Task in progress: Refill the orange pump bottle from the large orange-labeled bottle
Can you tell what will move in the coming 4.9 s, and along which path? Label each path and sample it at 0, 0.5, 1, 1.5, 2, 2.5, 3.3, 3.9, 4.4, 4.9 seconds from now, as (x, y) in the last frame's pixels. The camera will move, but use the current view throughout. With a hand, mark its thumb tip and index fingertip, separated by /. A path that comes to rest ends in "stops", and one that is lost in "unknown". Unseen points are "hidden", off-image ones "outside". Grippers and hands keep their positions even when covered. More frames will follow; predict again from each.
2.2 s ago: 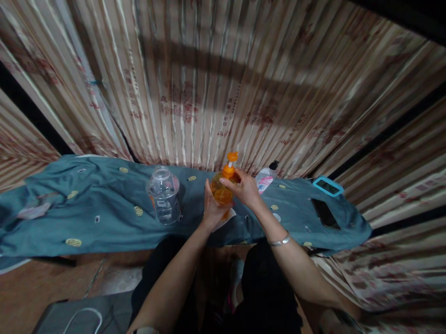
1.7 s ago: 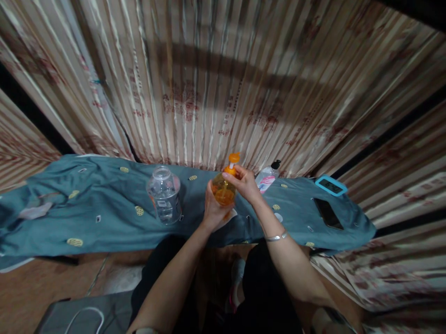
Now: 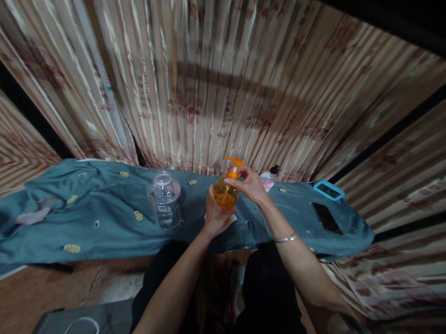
orange pump head with tube: (233, 173) (234, 173) (234, 173) (255, 143) (280, 126) (296, 129) (316, 162) (273, 194) (250, 212) (253, 211)
right hand: (229, 173)/(231, 173) (230, 173)/(232, 174) (227, 175)/(229, 175) (249, 147)/(250, 147) (269, 132)/(273, 131) (289, 131)/(291, 131) (301, 164)/(312, 157) (262, 198)/(267, 187) (249, 216)/(243, 209) (260, 215)/(252, 207)

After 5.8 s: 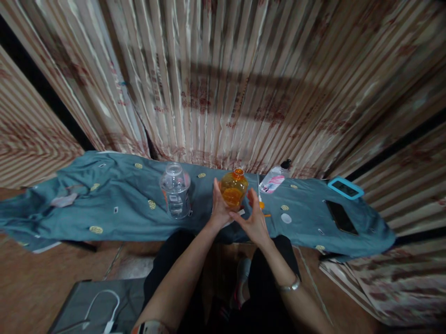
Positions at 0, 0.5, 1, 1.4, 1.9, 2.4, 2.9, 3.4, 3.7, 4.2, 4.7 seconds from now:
large clear bottle with orange and silver label: (176, 192) (176, 192) (176, 192) (175, 192) (175, 190) (186, 204) (244, 239) (285, 234) (276, 229) (271, 218) (277, 217)
left hand: (245, 206)/(217, 178) (240, 213)/(214, 182) (180, 214)/(170, 207) (191, 199)/(157, 179) (188, 197)/(170, 189) (202, 216)/(186, 199) (266, 268)/(250, 228) (235, 204)/(207, 172) (241, 203)/(224, 174) (239, 200)/(224, 180) (240, 201)/(227, 183)
right hand: (231, 212)/(251, 189) (226, 203)/(237, 188) (228, 203)/(234, 195) (229, 207)/(240, 193) (231, 220)/(246, 203) (222, 250)/(223, 230) (268, 267)/(248, 257) (304, 259)/(281, 247) (297, 253)/(281, 241) (291, 235)/(280, 230) (297, 236)/(287, 229)

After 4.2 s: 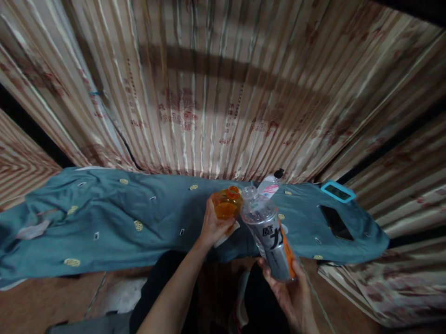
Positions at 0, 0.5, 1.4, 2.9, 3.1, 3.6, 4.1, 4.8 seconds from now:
large clear bottle with orange and silver label: (268, 236) (274, 235) (283, 245) (295, 249) (295, 248) (299, 247) (301, 247) (304, 248)
left hand: (233, 217)/(218, 195) (234, 218)/(221, 198) (237, 220)/(223, 200) stops
right hand: (291, 258)/(279, 248) (297, 259)/(285, 247) (315, 278)/(304, 258) (338, 304)/(319, 276) (334, 307)/(320, 276) (336, 307)/(325, 273) (336, 305)/(328, 266) (344, 305)/(329, 279)

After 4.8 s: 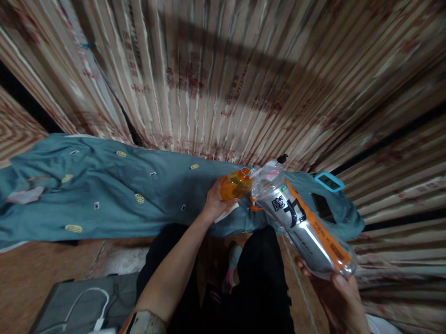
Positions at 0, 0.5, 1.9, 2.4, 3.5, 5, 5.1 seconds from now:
right hand: (333, 266)/(320, 248) (332, 265)/(320, 250) (338, 263)/(329, 235) (333, 260)/(328, 235) (332, 259)/(329, 233) (335, 259)/(335, 233) (336, 260)/(333, 236)

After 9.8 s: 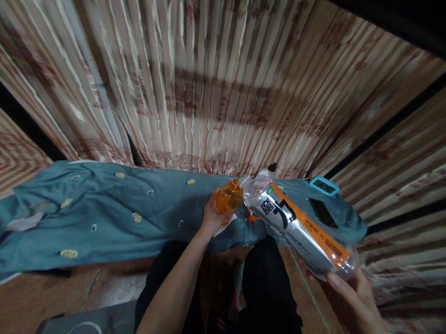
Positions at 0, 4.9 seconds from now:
large clear bottle with orange and silver label: (298, 228) (288, 235)
right hand: (325, 261)/(328, 234) (308, 274)/(322, 244)

